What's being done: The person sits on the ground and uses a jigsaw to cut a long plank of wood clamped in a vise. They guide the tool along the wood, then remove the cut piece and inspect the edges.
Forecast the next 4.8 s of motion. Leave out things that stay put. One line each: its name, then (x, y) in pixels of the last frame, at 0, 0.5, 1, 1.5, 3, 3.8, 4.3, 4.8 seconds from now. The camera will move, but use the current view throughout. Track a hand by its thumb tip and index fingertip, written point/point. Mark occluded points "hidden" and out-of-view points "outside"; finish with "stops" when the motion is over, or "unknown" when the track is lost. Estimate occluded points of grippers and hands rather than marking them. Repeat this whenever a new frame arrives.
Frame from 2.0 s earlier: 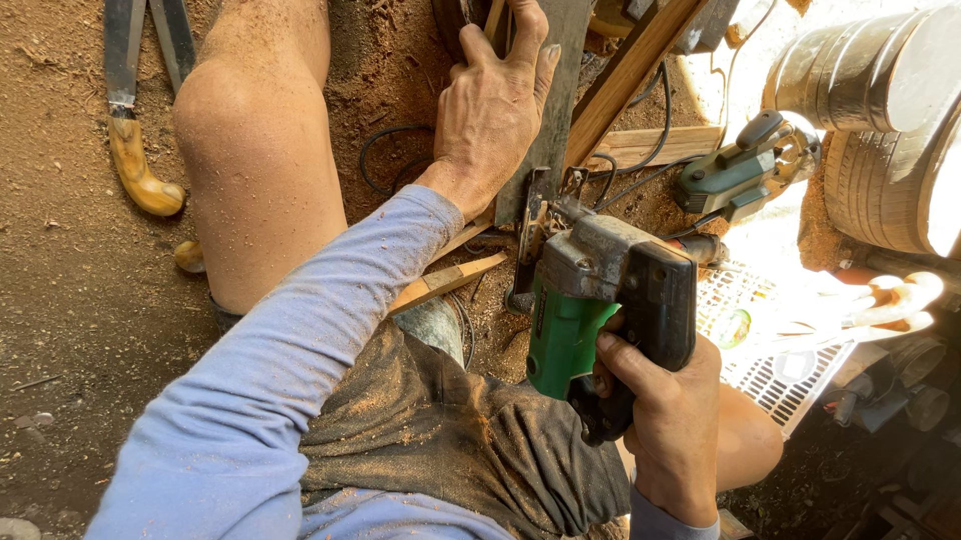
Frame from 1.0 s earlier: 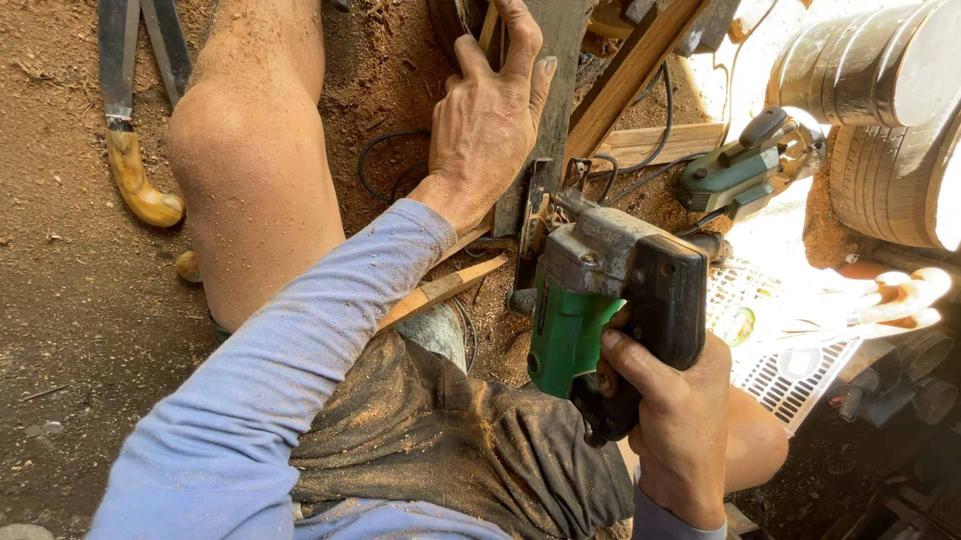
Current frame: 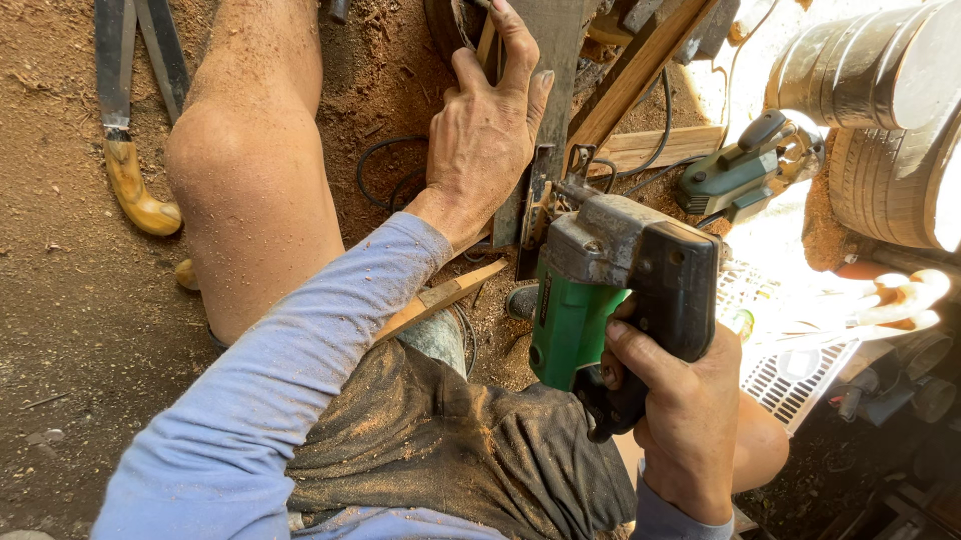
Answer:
green and black jigsaw: (611, 280) (613, 268) (606, 266) (605, 255) (628, 213) (635, 182) (645, 160) (649, 145)
long grey wooden plank: (553, 69) (550, 73) (559, 62) (564, 39) outside outside outside outside
left hand: (543, 77)/(514, 10) (547, 80)/(515, 11) outside outside outside outside stops
right hand: (617, 331)/(617, 313) (619, 319)/(620, 300) (611, 311)/(611, 297) (610, 294)/(606, 287) (629, 259)/(630, 248) (640, 229)/(637, 218) (652, 206)/(648, 196) (660, 189)/(657, 182)

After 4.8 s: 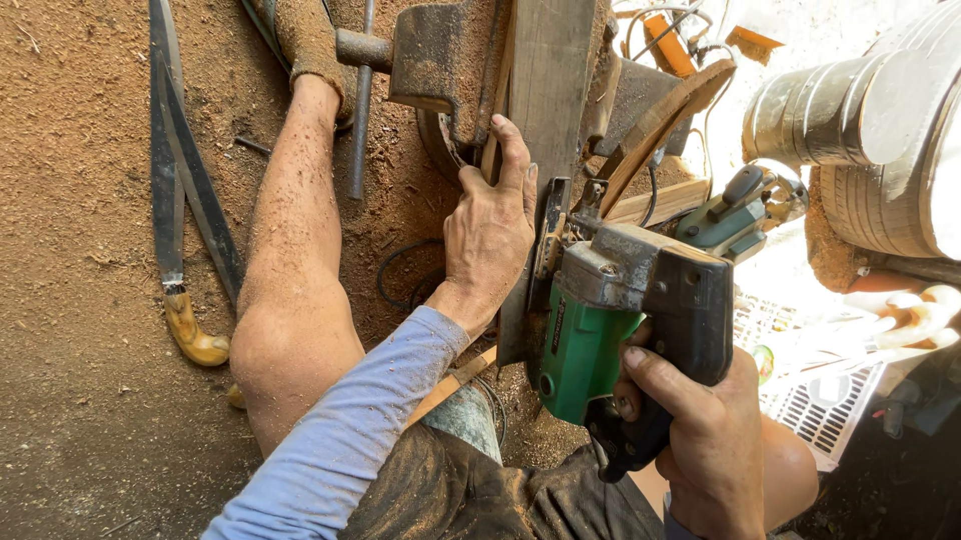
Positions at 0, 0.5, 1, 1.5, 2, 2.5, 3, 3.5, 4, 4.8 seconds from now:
green and black jigsaw: (623, 310) (628, 304) (633, 289) (672, 348) (625, 405) (648, 401) (622, 389) (615, 372) (606, 363) (613, 346)
long grey wooden plank: (545, 132) (548, 132) (549, 133) (538, 133) (508, 110) (492, 332) (474, 343) (481, 337) (482, 330) (479, 326)
left hand: (534, 171)/(506, 116) (536, 175)/(509, 118) (538, 179)/(511, 122) (554, 171)/(501, 113) (517, 195)/(490, 111) (483, 383)/(455, 328) (482, 373)/(463, 340) (481, 371)/(460, 344) stops
right hand: (636, 354)/(636, 338) (643, 346)/(640, 327) (651, 329)/(647, 310) (692, 379)/(688, 357) (635, 422)/(630, 410) (653, 428)/(647, 405) (632, 426)/(622, 397) (632, 410)/(628, 385) (625, 403)/(623, 382) (634, 388)/(628, 369)

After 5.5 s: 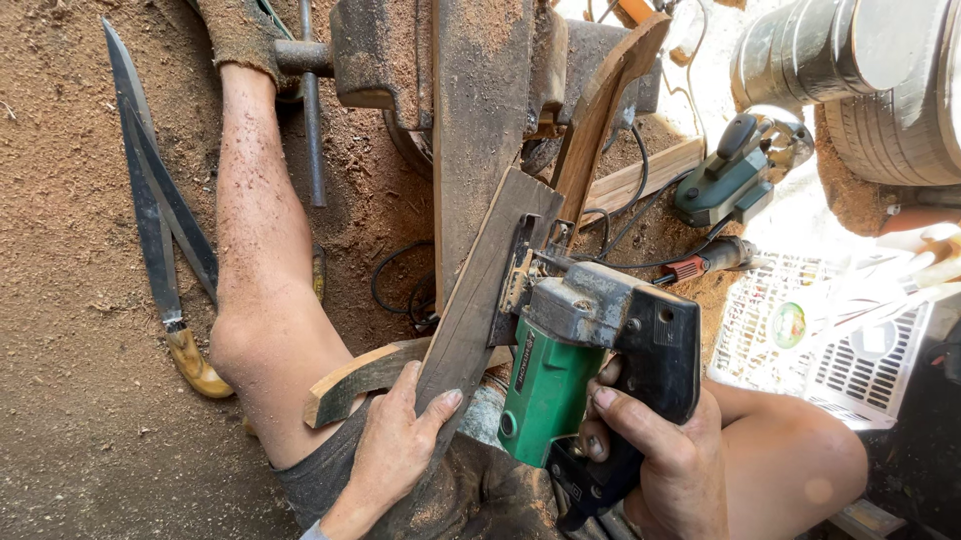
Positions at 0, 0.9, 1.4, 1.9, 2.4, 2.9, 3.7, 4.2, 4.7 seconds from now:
green and black jigsaw: (589, 351) (596, 336) (601, 327) (609, 321) (616, 317) (620, 313) (619, 300) (621, 297) (637, 318)
left hand: (457, 389)/(435, 378) (451, 397)/(422, 374) (448, 400)/(419, 373) (451, 402)/(418, 379) (452, 403)/(421, 379) (454, 405)/(423, 379) (450, 407)/(425, 383) (451, 408)/(427, 381) (440, 394)/(416, 368)
right hand: (608, 396)/(605, 371) (615, 384)/(628, 340) (616, 377)/(617, 357) (623, 372)/(620, 349) (632, 366)/(626, 350) (634, 359)/(632, 339) (635, 349)/(632, 333) (637, 342)/(634, 326) (657, 361)/(647, 333)

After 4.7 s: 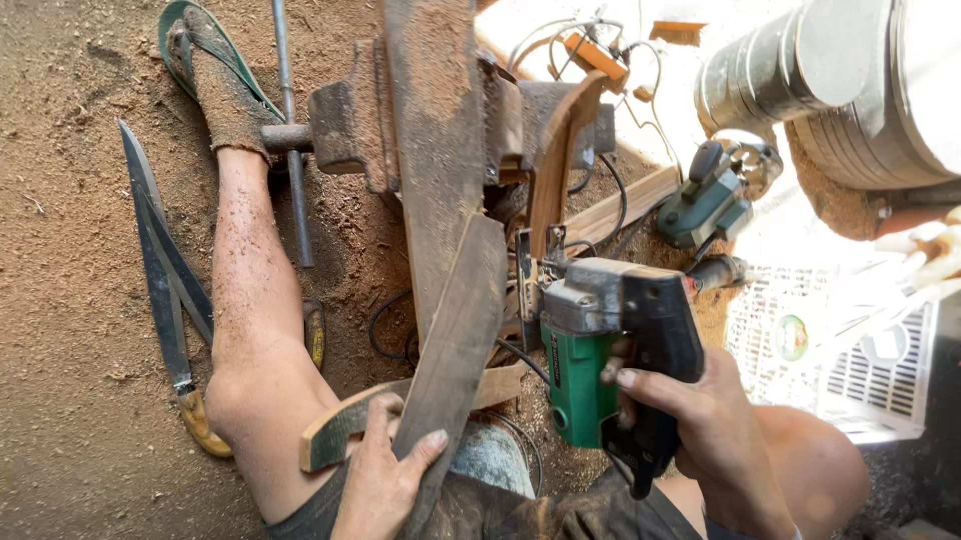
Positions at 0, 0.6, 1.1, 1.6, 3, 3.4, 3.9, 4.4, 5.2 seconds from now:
green and black jigsaw: (608, 337) (568, 384) (570, 369) (560, 387) (580, 386) (591, 380) (607, 377) (592, 396) (573, 392)
long grey wooden plank: (443, 387) (413, 302) (429, 334) (429, 334) (423, 303) (429, 221) (447, 205) (508, 200) (515, 214)
left hand: (436, 427)/(414, 405) (434, 282)/(426, 268) (637, 504)/(635, 480) outside (503, 293)/(500, 282) (415, 256)/(387, 233) (435, 328)/(421, 336) (469, 346)/(455, 322) (461, 342)/(477, 336)
right hand: (628, 376)/(619, 352) (565, 389)/(559, 376) (572, 391)/(566, 374) (563, 389)/(562, 382) (581, 390)/(576, 381) (592, 389)/(586, 375) (632, 412)/(624, 394) (632, 451)/(629, 435) (611, 446)/(606, 426)

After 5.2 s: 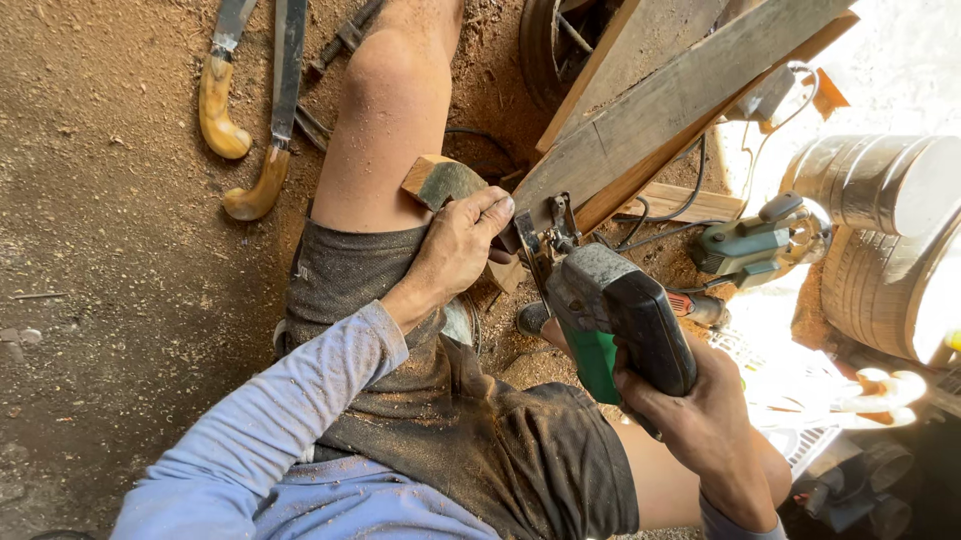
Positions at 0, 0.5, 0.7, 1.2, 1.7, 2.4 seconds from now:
long grey wooden plank: (668, 105) (668, 99) (663, 95) (666, 102) (666, 100) (701, 97)
left hand: (509, 203)/(518, 214) (511, 204)/(519, 226) (510, 205)/(523, 223) (507, 207)/(521, 227) (510, 209)/(526, 229) (511, 228)/(524, 229)

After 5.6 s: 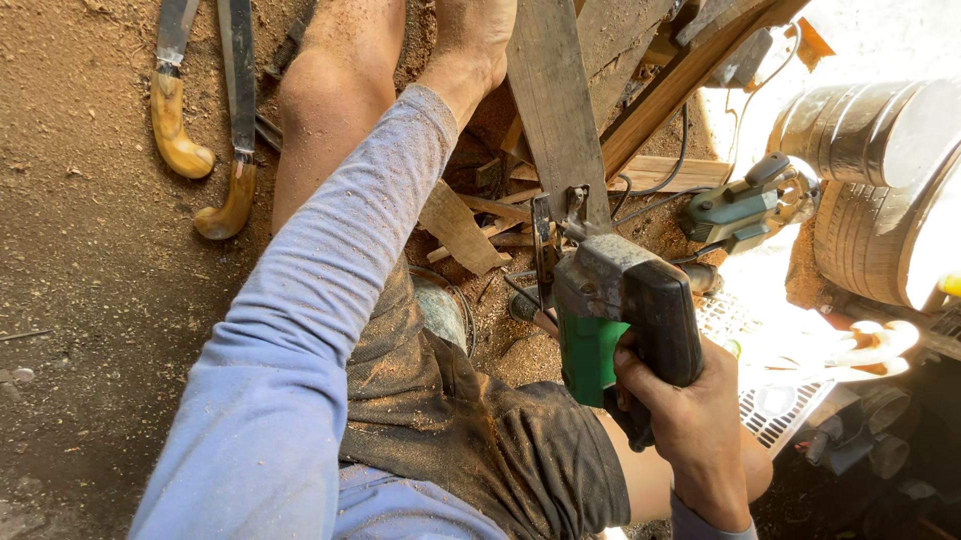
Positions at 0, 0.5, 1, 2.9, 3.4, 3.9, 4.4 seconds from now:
green and black jigsaw: (613, 307) (611, 299) (607, 290) (581, 280) (566, 284) (558, 276) (549, 265)
long grey wooden plank: hidden hidden (542, 42) hidden hidden hidden outside
right hand: (620, 356)/(622, 349) (619, 351)/(620, 343) (619, 345)/(620, 336) (595, 337)/(596, 331) (586, 343)/(585, 335) (575, 331)/(578, 327) (566, 323)/(569, 318)

